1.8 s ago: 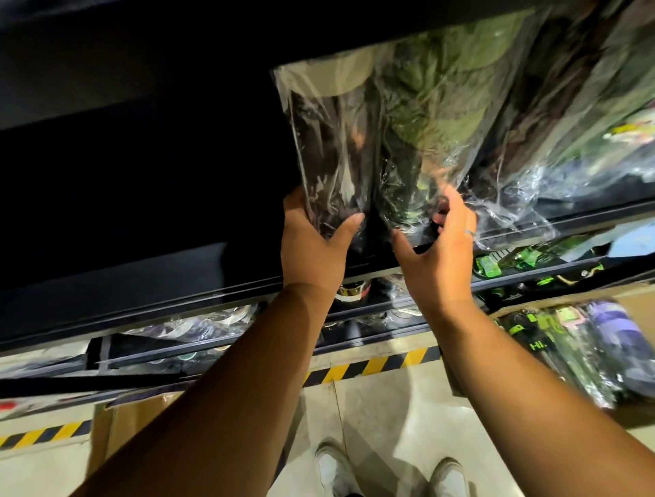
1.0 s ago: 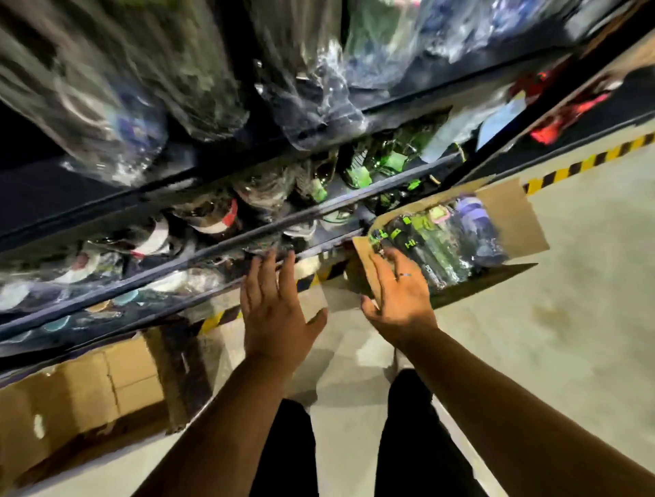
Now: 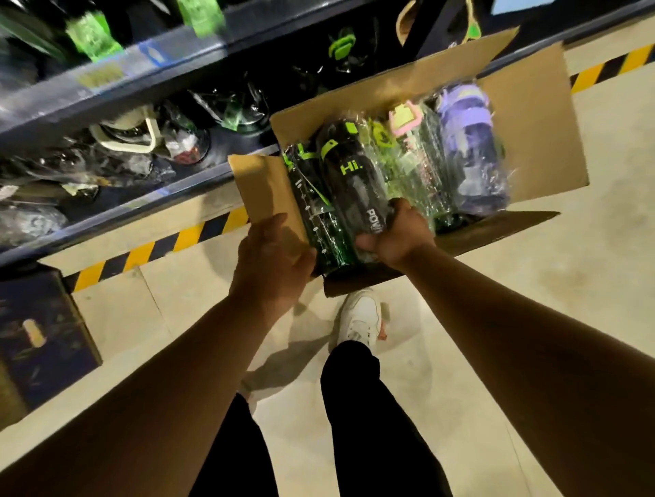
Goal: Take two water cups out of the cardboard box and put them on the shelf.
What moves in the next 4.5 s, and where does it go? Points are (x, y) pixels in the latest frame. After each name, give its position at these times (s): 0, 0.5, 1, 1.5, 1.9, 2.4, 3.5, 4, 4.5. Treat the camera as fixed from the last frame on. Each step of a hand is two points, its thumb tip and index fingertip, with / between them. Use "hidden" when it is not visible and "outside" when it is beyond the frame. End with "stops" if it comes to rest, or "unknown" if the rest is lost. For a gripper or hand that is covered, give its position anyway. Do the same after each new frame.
black Hi POWER bottle: (356, 187) (388, 171) (362, 216) (333, 213) (35, 354) hidden hidden hidden hidden
lavender bottle: (473, 151) (473, 151) (464, 144) (429, 186) (100, 387) hidden hidden hidden hidden
left hand: (317, 248)/(287, 220) (443, 145)/(387, 152) (407, 193)/(355, 194) (357, 212)/(337, 190) (52, 362)/(52, 297) unknown
right hand: (351, 242)/(384, 211) (434, 198)/(431, 202) (444, 164)/(483, 160) (416, 227)/(418, 214) outside/(208, 370) unknown

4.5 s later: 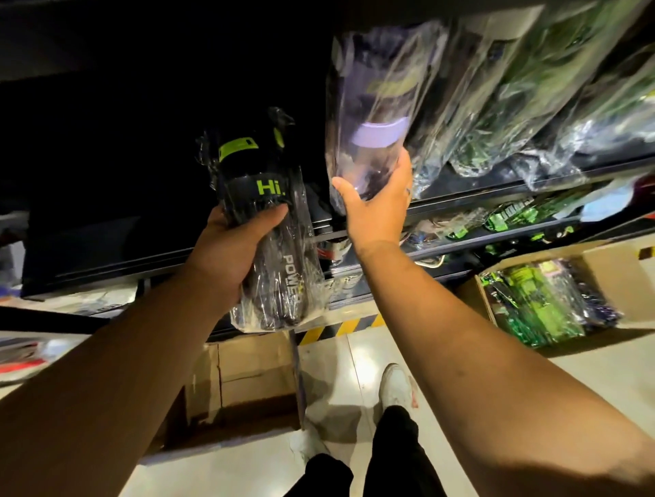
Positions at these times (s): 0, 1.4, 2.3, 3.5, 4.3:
black Hi POWER bottle: (266, 225) (267, 131) (286, 143) stops
left hand: (284, 206)/(274, 200) (316, 190)/(237, 158) (373, 347)/(355, 272) outside (546, 317)/(529, 296)
right hand: (334, 178)/(397, 148) (352, 233)/(377, 187) (464, 323)/(509, 276) outside (549, 325)/(560, 301)

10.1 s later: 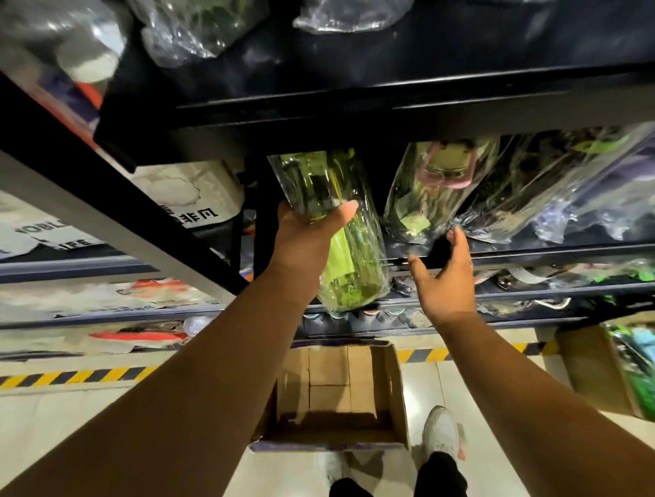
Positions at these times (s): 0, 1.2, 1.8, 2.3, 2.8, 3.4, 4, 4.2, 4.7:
lime green bottle: (333, 220) (349, 173) (348, 192) stops
left hand: (358, 206)/(326, 187) (379, 218)/(330, 201) (360, 307)/(323, 248) outside outside outside outside outside outside
right hand: (410, 256)/(454, 228) (408, 270)/(435, 235) (455, 308)/(497, 252) outside outside outside outside outside outside

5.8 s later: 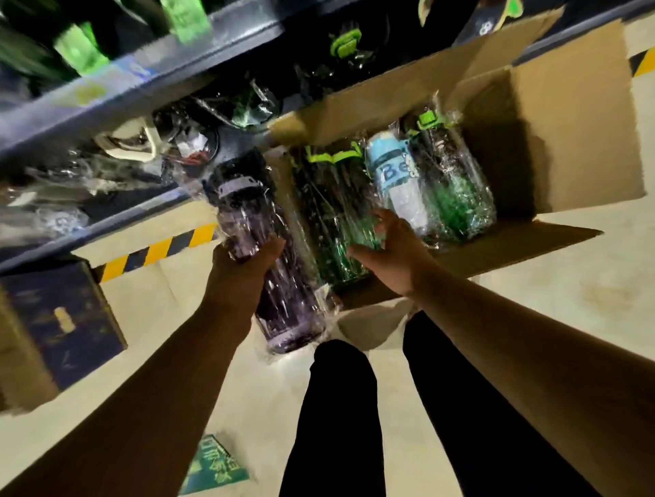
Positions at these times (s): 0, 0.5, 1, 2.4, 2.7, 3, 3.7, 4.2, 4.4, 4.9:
dark purple bottle: (266, 251) (265, 271) (204, 328) hidden hidden hidden hidden hidden hidden hidden
black and green gradient bottle: (327, 217) (327, 213) (267, 281) hidden hidden hidden hidden hidden hidden hidden
left hand: (280, 233)/(255, 237) (275, 264)/(253, 255) (184, 323)/(173, 302) unknown
right hand: (344, 246)/(371, 209) (313, 244)/(346, 209) (242, 336)/(279, 281) unknown

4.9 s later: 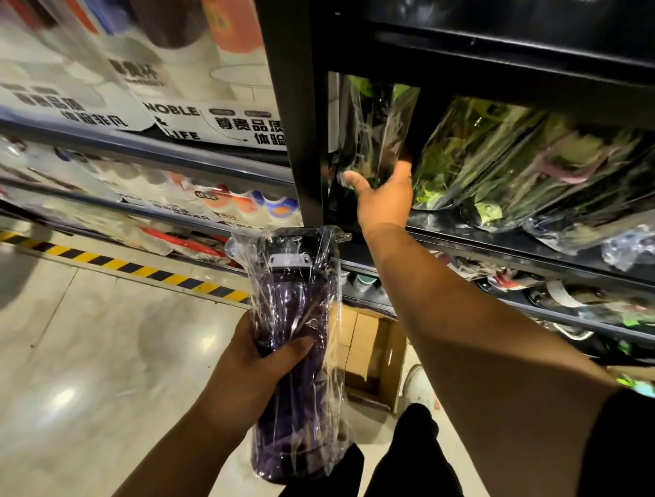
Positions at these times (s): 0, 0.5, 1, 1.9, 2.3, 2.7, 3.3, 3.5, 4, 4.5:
dark purple bottle: (294, 354) (299, 356) (440, 363) hidden hidden hidden hidden hidden hidden hidden
black and green gradient bottle: (376, 138) (366, 150) (366, 150) (366, 150) hidden hidden hidden hidden hidden hidden
left hand: (310, 344)/(289, 312) (315, 347)/(295, 314) (486, 380)/(438, 296) unknown
right hand: (348, 172)/(384, 162) (369, 211)/(397, 191) (559, 426)/(515, 302) unknown

